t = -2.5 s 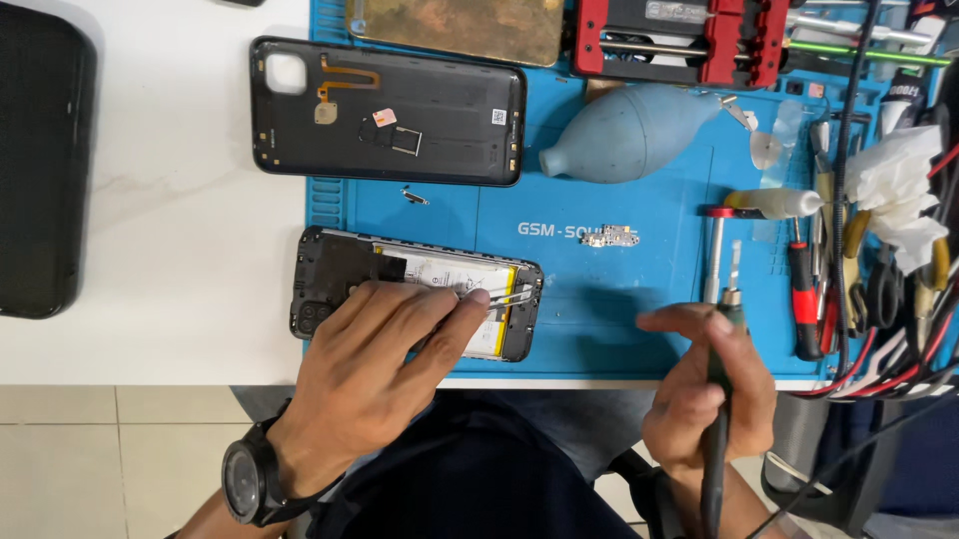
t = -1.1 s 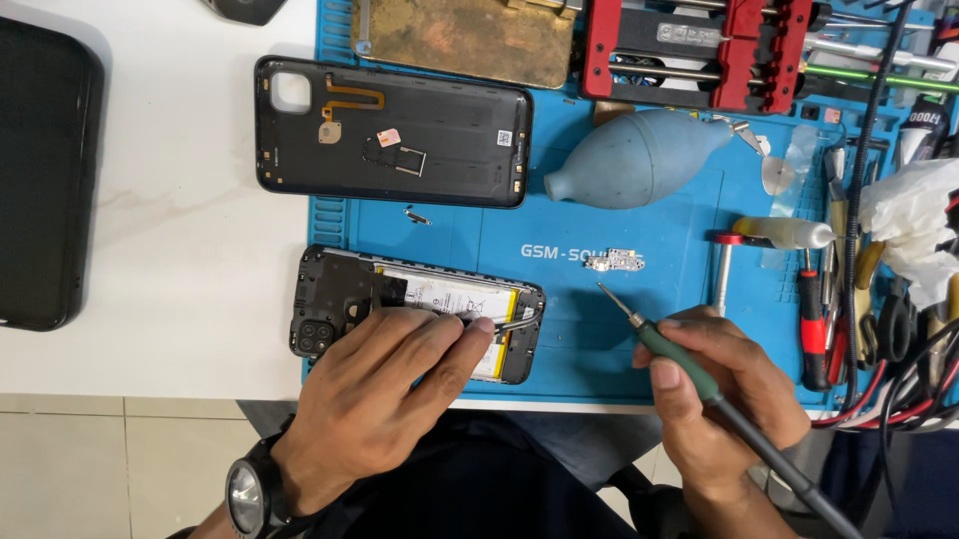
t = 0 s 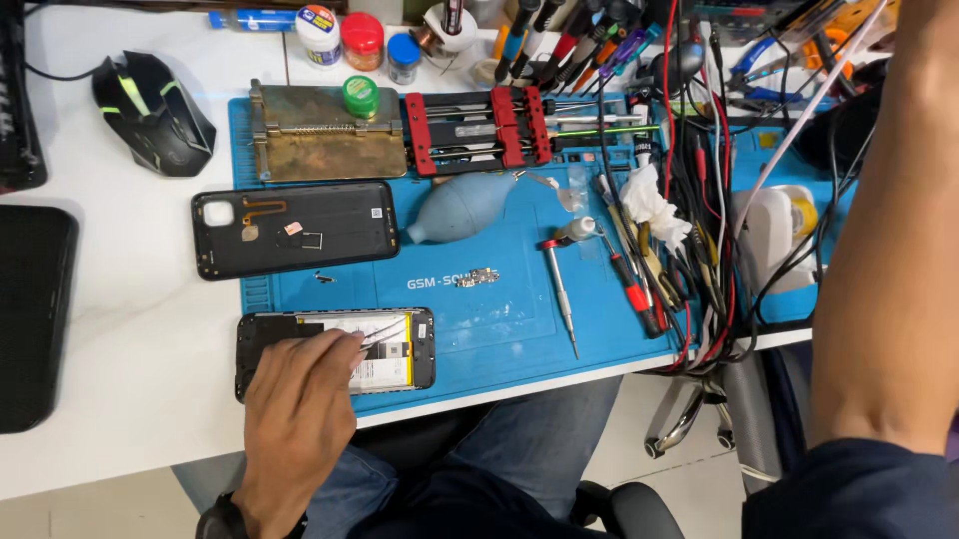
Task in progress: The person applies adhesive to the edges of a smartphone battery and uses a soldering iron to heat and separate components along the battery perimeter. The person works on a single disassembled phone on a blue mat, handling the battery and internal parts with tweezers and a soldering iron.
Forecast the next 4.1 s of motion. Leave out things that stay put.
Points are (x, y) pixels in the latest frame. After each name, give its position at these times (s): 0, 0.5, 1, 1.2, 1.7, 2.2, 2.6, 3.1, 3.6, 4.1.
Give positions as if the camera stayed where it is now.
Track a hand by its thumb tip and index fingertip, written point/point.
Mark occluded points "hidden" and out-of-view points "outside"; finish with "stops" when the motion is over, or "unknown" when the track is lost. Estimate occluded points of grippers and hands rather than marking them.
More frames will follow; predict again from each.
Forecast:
soldering iron with green grip: hidden hidden hidden (666, 278) (625, 290) (615, 295) (612, 292) stops
curved metal tweezers: (370, 337) (375, 347) (403, 347) (413, 349) (415, 349) (415, 347) (402, 336) stops
left hand: (349, 352)/(356, 342) (366, 362)/(366, 347) (380, 357)/(389, 355) (393, 364)/(402, 358) (394, 368)/(403, 360) (394, 368)/(402, 358) (370, 341)/(385, 338) stops

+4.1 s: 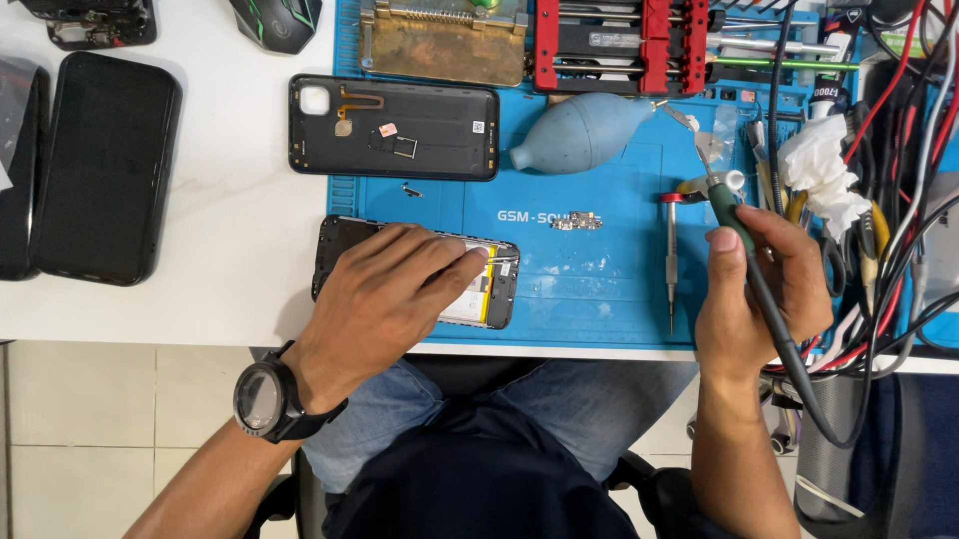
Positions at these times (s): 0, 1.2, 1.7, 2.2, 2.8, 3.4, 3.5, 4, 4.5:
soldering iron with green grip: (746, 255) (693, 298) (620, 318) (638, 255) (607, 187) (575, 164) (574, 163) (564, 163) (561, 166)
right hand: (731, 230)/(748, 216) (662, 279)/(670, 265) (581, 306)/(586, 286) (601, 243)/(603, 235) (565, 176)/(571, 228) (536, 163)/(555, 199) (535, 163)/(554, 196) (525, 163)/(551, 204) (523, 166)/(555, 206)

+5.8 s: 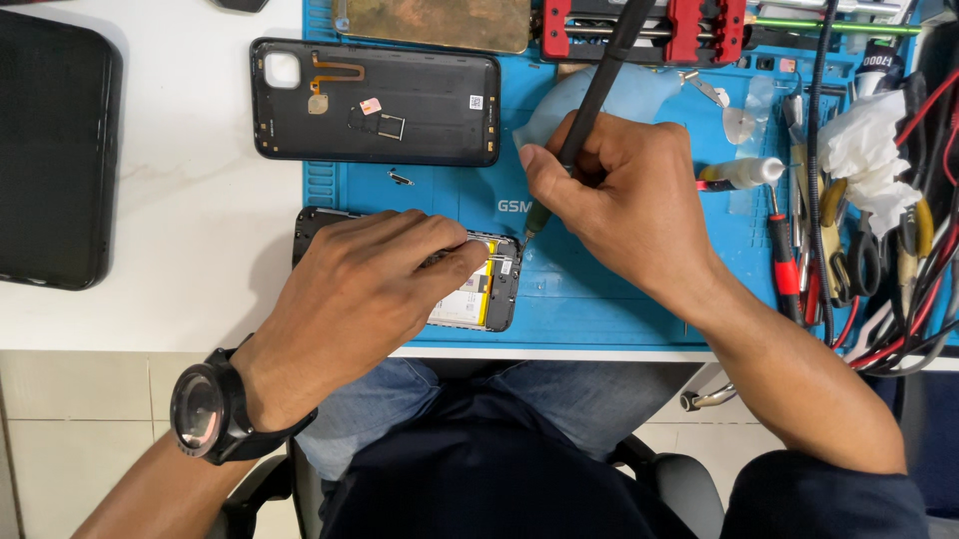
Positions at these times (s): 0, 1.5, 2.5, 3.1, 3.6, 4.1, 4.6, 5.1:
soldering iron with green grip: (571, 151) (585, 144) (596, 137) (594, 144) (581, 148) stops
right hand: (530, 152)/(567, 192) (540, 137)/(564, 179) (550, 132)/(573, 169) (548, 141)/(574, 181) (533, 148)/(567, 192) stops

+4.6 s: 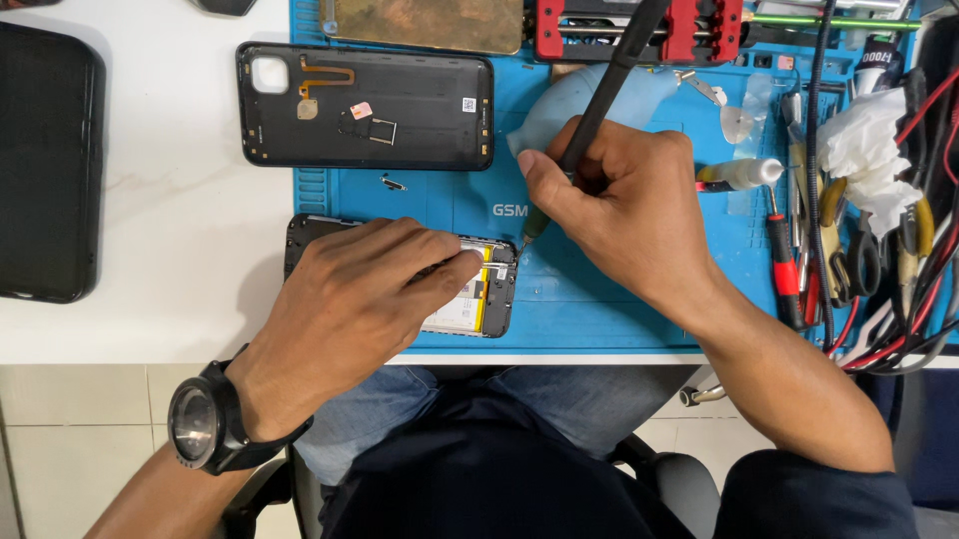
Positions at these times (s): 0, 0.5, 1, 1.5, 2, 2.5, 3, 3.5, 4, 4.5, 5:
soldering iron with green grip: (572, 154) (574, 155) (576, 156) (575, 157) (576, 155) (575, 155) (576, 155) (589, 151) (628, 138) (636, 136) (705, 113)
curved metal tweezers: (489, 264) (487, 264) (488, 263) (487, 265) (488, 266) (487, 266) (487, 265) (487, 264) (487, 263) (487, 262) (496, 299)
left hand: (441, 255)/(465, 261) (443, 257)/(464, 260) (446, 256)/(463, 261) (448, 257)/(464, 261) (450, 263)/(466, 259) (451, 260)/(466, 262) (450, 263)/(466, 259) (453, 266)/(466, 259) (449, 260)/(465, 259) (446, 263)/(462, 261) (527, 328)/(505, 256)
right hand: (526, 158)/(557, 198) (529, 158)/(557, 198) (531, 158)/(555, 198) (530, 158)/(554, 198) (527, 157)/(555, 198) (527, 159)/(561, 203) (529, 157)/(553, 198) (537, 148)/(568, 194) (577, 120)/(597, 170) (583, 120)/(601, 171) (656, 74)/(661, 137)

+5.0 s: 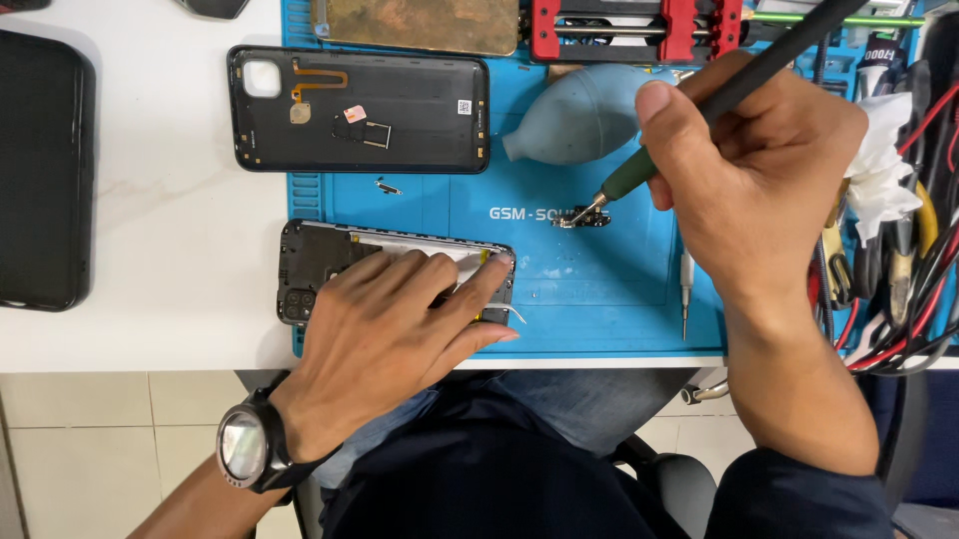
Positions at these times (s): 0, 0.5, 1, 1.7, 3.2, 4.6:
soldering iron with green grip: (701, 117) (705, 122) (712, 121) (659, 316) (642, 286) (800, 318)
curved metal tweezers: (491, 305) (496, 311) (490, 303) (452, 246) hidden (509, 327)
left hand: (523, 334)/(500, 261) (525, 332)/(505, 264) (530, 367)/(510, 250) (451, 253)/(466, 261) (468, 257)/(468, 261) (554, 351)/(505, 264)
right hand: (651, 78)/(657, 141) (654, 89)/(658, 150) (655, 85)/(659, 139) (616, 302)/(626, 288) (603, 281)/(608, 267) (779, 293)/(816, 266)

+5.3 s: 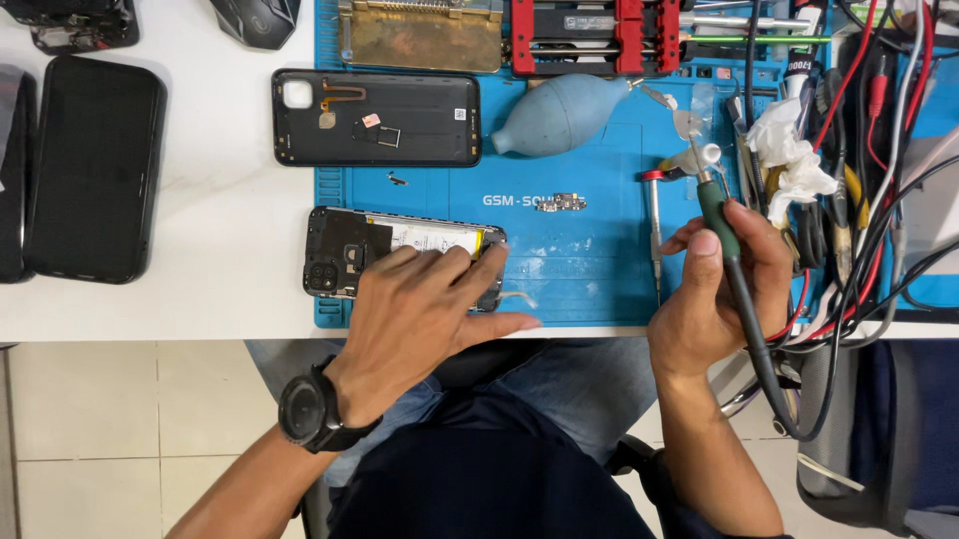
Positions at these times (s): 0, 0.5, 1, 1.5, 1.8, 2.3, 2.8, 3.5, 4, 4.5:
curved metal tweezers: (503, 295) (497, 267) (504, 269) (504, 277) (511, 290) (510, 285) (510, 285) (509, 287) (502, 290) (502, 302)
left hand: (539, 323)/(500, 248) (497, 270)/(500, 270) (500, 269)/(501, 276) (500, 278)/(503, 286) (494, 299)/(504, 295) (497, 294)/(505, 295) (497, 296)/(502, 292) (493, 296)/(499, 293) (490, 305)/(493, 301) (501, 305)/(496, 316)

